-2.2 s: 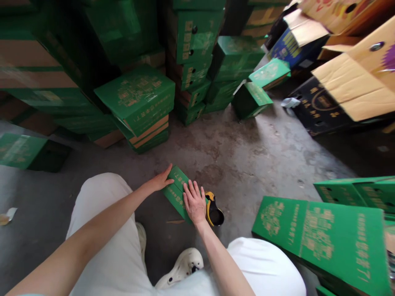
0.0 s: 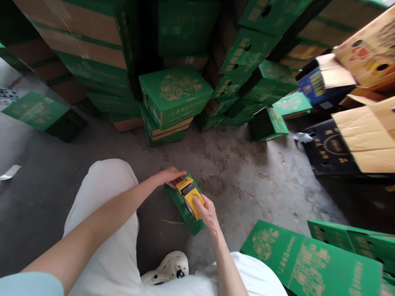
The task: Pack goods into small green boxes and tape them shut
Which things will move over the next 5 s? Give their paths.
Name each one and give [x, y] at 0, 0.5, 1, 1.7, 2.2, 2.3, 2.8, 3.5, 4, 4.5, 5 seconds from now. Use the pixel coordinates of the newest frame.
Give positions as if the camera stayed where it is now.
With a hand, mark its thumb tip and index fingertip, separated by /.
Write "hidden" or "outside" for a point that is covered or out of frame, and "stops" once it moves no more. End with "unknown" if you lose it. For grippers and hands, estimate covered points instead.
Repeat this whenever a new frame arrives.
small green cardboard box: [183, 206] [183, 206] [183, 206] [183, 206] [189, 204] [188, 204] [192, 206] [195, 209] [194, 209] [194, 209] [194, 212]
yellow and black tape dispenser: [191, 196] [190, 197] [193, 202] [193, 202] [197, 205] [195, 204] [204, 218] [215, 237] [223, 252] stops
left hand: [186, 172]/[183, 178] [184, 181]/[182, 183] [173, 168]/[174, 170] [174, 174]/[175, 176] [188, 175]/[185, 182] [190, 177]/[186, 186] [188, 183]/[188, 173] [186, 231]/[201, 203] [187, 236]/[205, 214] [188, 232]/[208, 220] [187, 230]/[208, 222]
right hand: [193, 197]/[194, 203] [191, 197]/[190, 199] [194, 201]/[197, 211] [194, 199]/[199, 212] [194, 199]/[198, 211] [196, 201]/[199, 214] [203, 213]/[205, 227] [212, 232]/[214, 245] [219, 244]/[224, 260] unknown

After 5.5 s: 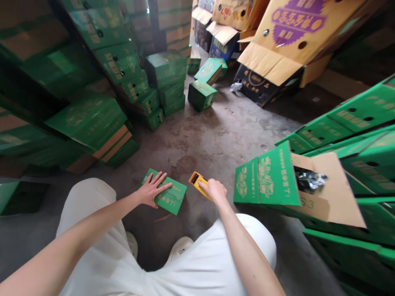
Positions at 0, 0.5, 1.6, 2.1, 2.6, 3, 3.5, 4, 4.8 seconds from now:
small green cardboard box: [165, 192] [163, 193] [156, 193] [156, 193] [156, 193] [156, 193] [156, 193] [158, 194] [159, 191]
yellow and black tape dispenser: [201, 185] [203, 182] [169, 193] [168, 196] [178, 201] [174, 202] [169, 199] [171, 198] [188, 208]
left hand: [157, 207]/[172, 183] [162, 202]/[154, 183] [157, 187]/[158, 187] [159, 188]/[157, 191] [146, 175]/[143, 178] [143, 175]/[140, 176] [141, 174]/[139, 171] [149, 180]/[147, 175] [156, 179]/[157, 184]
right hand: [201, 180]/[208, 184] [201, 179]/[208, 186] [170, 192]/[175, 199] [169, 198]/[174, 203] [177, 203]/[184, 208] [173, 203]/[181, 208] [169, 200]/[176, 205] [169, 199]/[175, 204] [187, 208]/[194, 215]

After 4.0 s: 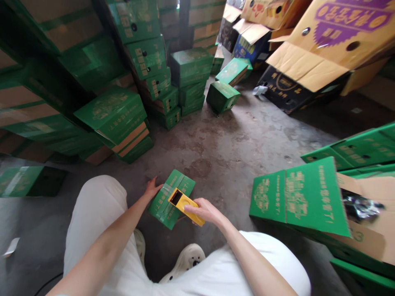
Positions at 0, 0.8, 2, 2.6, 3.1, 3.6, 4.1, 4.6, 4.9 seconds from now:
small green cardboard box: [172, 199] [174, 196] [159, 186] [157, 184] [156, 183] [157, 184] [156, 186] [157, 183] [147, 182]
yellow and black tape dispenser: [186, 206] [203, 211] [168, 185] [180, 193] [172, 190] [171, 190] [169, 180] [175, 179] [150, 171]
left hand: [162, 182]/[160, 177] [171, 182]/[170, 187] [159, 174]/[154, 168] [153, 170]/[150, 169] [157, 174]/[151, 167] [159, 174]/[153, 170] [150, 172]/[146, 171] [149, 172]/[147, 176] [135, 168]/[136, 172]
right hand: [185, 207]/[191, 213] [203, 220]/[210, 228] [175, 200]/[181, 205] [185, 202]/[189, 207] [183, 200]/[189, 206] [186, 202]/[191, 208] [184, 198]/[191, 203] [188, 196]/[194, 200] [169, 191]/[176, 195]

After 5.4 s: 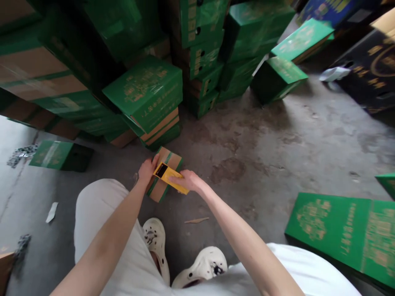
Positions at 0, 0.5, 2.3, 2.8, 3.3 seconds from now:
small green cardboard box: [163, 173] [163, 175] hidden [154, 89] [99, 42]
yellow and black tape dispenser: [171, 178] [190, 190] hidden [207, 198] [207, 198]
right hand: [167, 178]/[175, 184] [189, 190]/[198, 196] unknown

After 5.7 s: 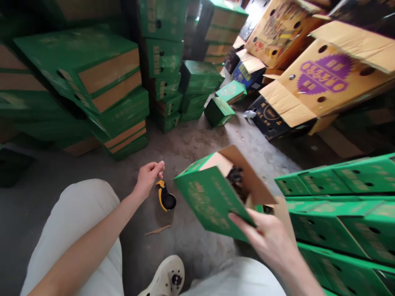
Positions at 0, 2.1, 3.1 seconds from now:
left hand: [164, 161]/[163, 171] [153, 193]/[155, 179] [161, 199]/[170, 199]

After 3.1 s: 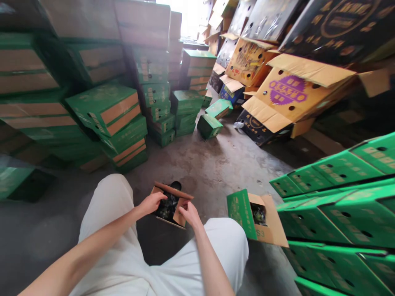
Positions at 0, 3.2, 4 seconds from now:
left hand: [158, 201]/[166, 201] [154, 203]/[154, 196] [156, 203]/[161, 192]
right hand: [181, 208]/[181, 205] [170, 194]/[168, 189] [172, 211]/[166, 198]

